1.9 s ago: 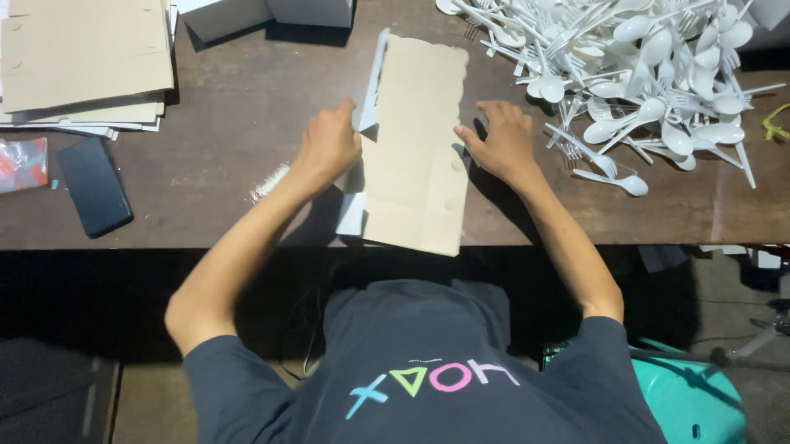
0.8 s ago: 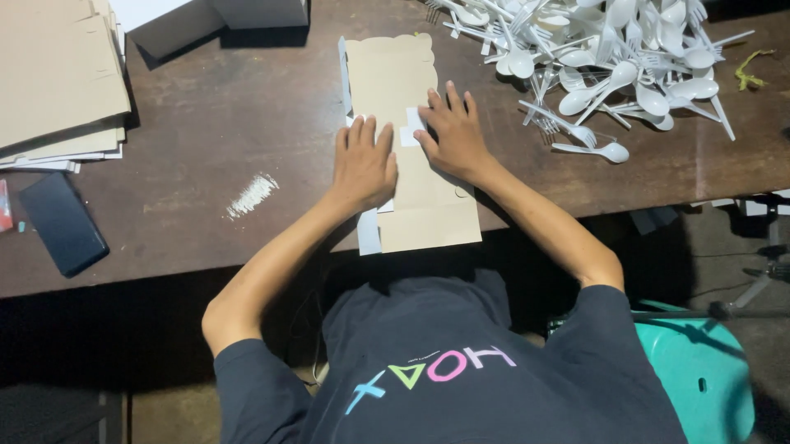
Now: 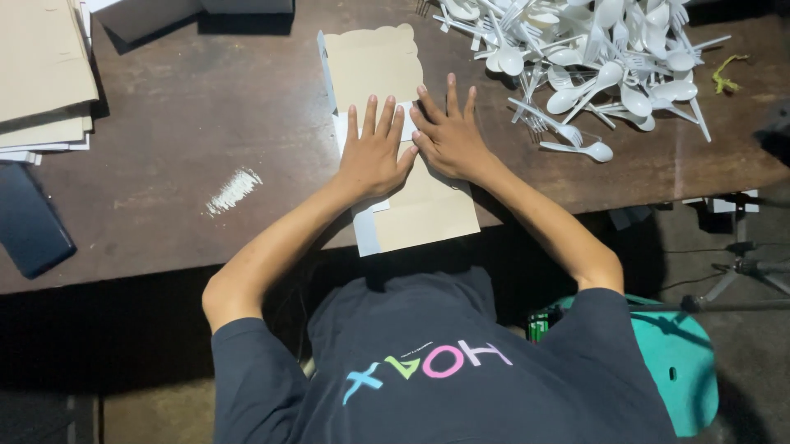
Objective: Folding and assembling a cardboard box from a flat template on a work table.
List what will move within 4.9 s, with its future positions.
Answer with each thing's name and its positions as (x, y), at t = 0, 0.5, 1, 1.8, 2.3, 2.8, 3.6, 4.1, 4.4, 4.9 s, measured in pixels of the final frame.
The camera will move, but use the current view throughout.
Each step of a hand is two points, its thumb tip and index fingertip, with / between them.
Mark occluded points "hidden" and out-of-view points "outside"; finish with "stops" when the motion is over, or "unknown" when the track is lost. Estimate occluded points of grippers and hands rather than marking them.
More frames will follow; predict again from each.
tan and white cardboard box template: (393, 141) (394, 142) (393, 140) (394, 140) (382, 131) (374, 132) (370, 130) stops
left hand: (417, 147)/(401, 106) (414, 147)/(402, 108) (413, 147)/(401, 108) (414, 146)/(400, 107) (400, 130)/(374, 101) (393, 132)/(373, 103) (379, 133)/(390, 114) (379, 134)/(390, 108) (400, 142)/(388, 102) (396, 138)/(380, 102)
right hand: (414, 134)/(405, 104) (425, 142)/(419, 120) (411, 104)/(420, 70) (417, 131)/(424, 70) (435, 136)/(445, 112) (425, 145)/(411, 102) (372, 195)/(389, 126) (373, 197)/(390, 119) (371, 176)/(383, 101) (399, 182)/(400, 113)

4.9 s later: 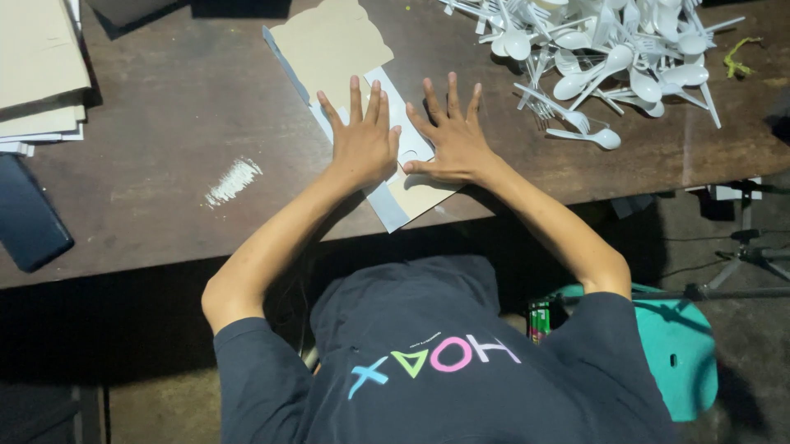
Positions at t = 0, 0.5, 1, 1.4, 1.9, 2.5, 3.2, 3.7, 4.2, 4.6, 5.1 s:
tan and white cardboard box template: (369, 118) (371, 116) (370, 115) (370, 114) (370, 118) (314, 127) (280, 134) (284, 134) stops
left hand: (400, 126)/(382, 89) (400, 125)/(385, 89) (401, 126)/(385, 89) (399, 124)/(383, 88) (397, 123)/(380, 93) (365, 129)/(344, 108) (366, 115)/(343, 93) (373, 127)/(343, 95) stops
right hand: (403, 171)/(403, 100) (438, 201)/(425, 140) (386, 135)/(391, 77) (410, 164)/(403, 103) (421, 183)/(423, 126) (397, 131)/(415, 59) (390, 136)/(380, 134) (347, 92)/(377, 47) (380, 97)/(414, 41) (365, 73)/(379, 33) (364, 75)/(362, 58)

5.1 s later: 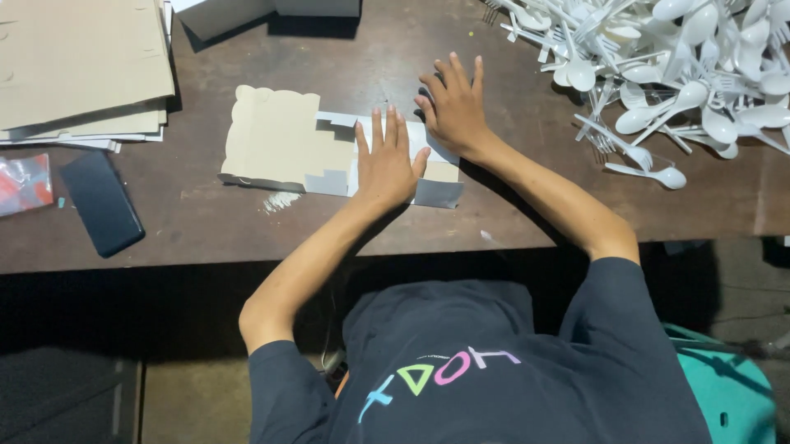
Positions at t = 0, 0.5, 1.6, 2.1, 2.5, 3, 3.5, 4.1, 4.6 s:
tan and white cardboard box template: (343, 148) (342, 146) (424, 165) (442, 185) (436, 184) (435, 198) (439, 204) stops
left hand: (427, 149)/(399, 114) (426, 148)/(399, 113) (495, 194)/(493, 149) (398, 106)/(406, 100) (427, 128)/(386, 93) (452, 150)/(419, 102) (453, 156)/(420, 109) (426, 119)/(412, 82) (452, 120)/(446, 82)
right hand: (422, 97)/(421, 81) (438, 120)/(460, 81) (478, 113)/(471, 108) (460, 144)/(480, 102) (457, 146)/(460, 110) (438, 147)/(474, 84) (446, 142)/(476, 77) (420, 175)/(447, 89) (424, 179)/(458, 86)

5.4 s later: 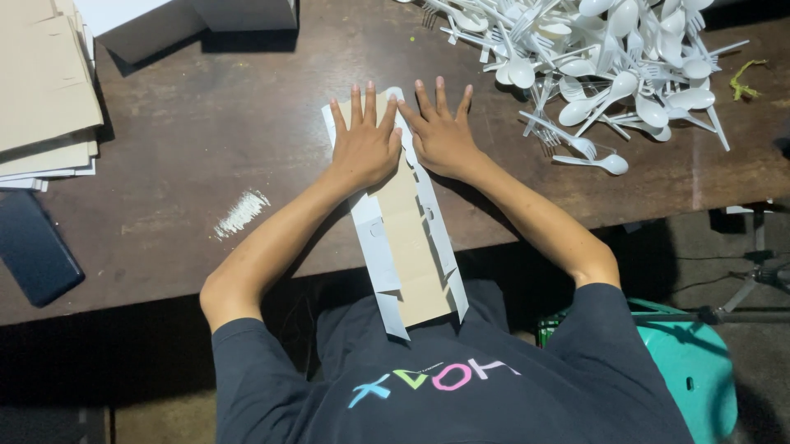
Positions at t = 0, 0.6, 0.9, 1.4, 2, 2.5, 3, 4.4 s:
left hand: (400, 129)/(394, 95) (402, 129)/(391, 94) (402, 128)/(390, 96) (400, 129)/(390, 95) (413, 132)/(390, 93) (408, 133)/(390, 94) (408, 138)/(392, 97) (381, 118)/(357, 84)
right hand: (413, 131)/(396, 99) (407, 106)/(398, 78) (420, 132)/(398, 104) (429, 157)/(416, 150) (415, 132)/(419, 98) (422, 159)/(427, 106) (407, 95)/(427, 55) (423, 160)/(427, 121)

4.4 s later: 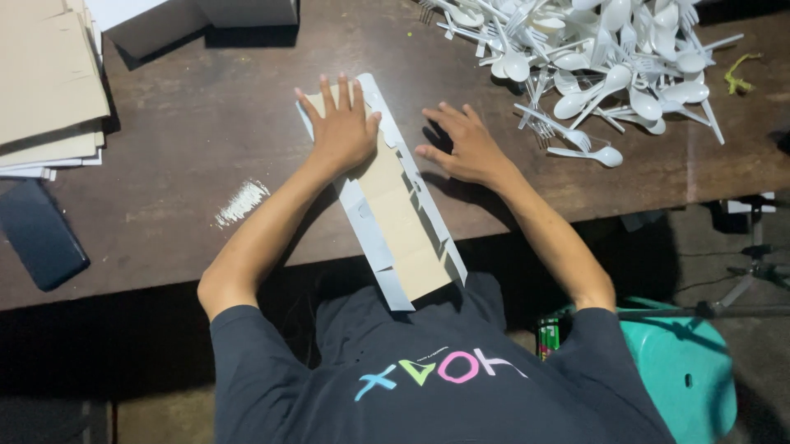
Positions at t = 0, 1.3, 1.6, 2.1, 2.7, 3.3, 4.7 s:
tan and white cardboard box template: (384, 194) (394, 197) (394, 198) (391, 204) (387, 195) (389, 187) (370, 152)
left hand: (379, 110)/(355, 78) (323, 120)/(294, 82) (314, 131)/(316, 92) (318, 144)/(321, 85) (352, 109)/(337, 72) (359, 115)/(339, 83) (377, 156)/(356, 120)
right hand: (419, 151)/(423, 113) (415, 122)/(414, 84) (426, 123)/(419, 78) (413, 119)/(404, 90) (394, 119)/(404, 83) (381, 114)/(399, 72) (381, 162)/(386, 131)

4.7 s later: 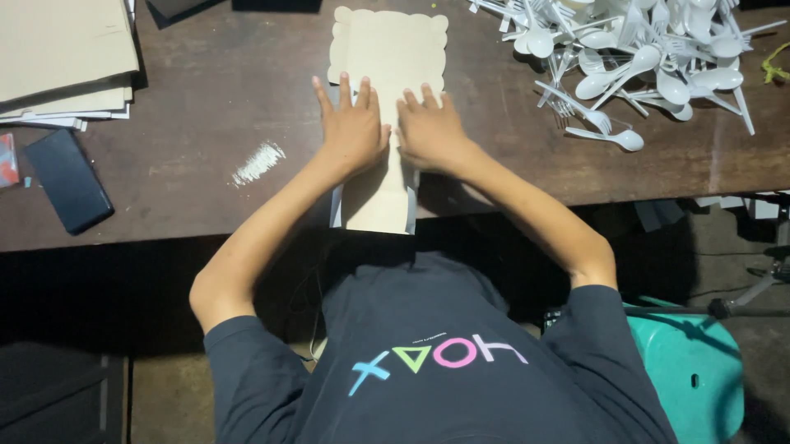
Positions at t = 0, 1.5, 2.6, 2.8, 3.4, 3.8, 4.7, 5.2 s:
tan and white cardboard box template: (384, 121) (394, 99) (398, 74) (399, 71) (399, 80) (395, 84) (404, 130) (396, 150)
left hand: (390, 125)/(372, 88) (359, 112)/(336, 80) (379, 142)/(355, 103) (377, 142)/(356, 105) (381, 152)/(360, 121) (389, 142)/(362, 137) (395, 136)/(376, 133) (365, 96)/(319, 60)
right hand: (394, 131)/(401, 100) (423, 140)/(427, 105) (424, 120)/(435, 85) (421, 115)/(436, 78) (407, 121)/(432, 57) (402, 123)/(435, 78) (400, 127)/(430, 91) (405, 125)/(435, 86)

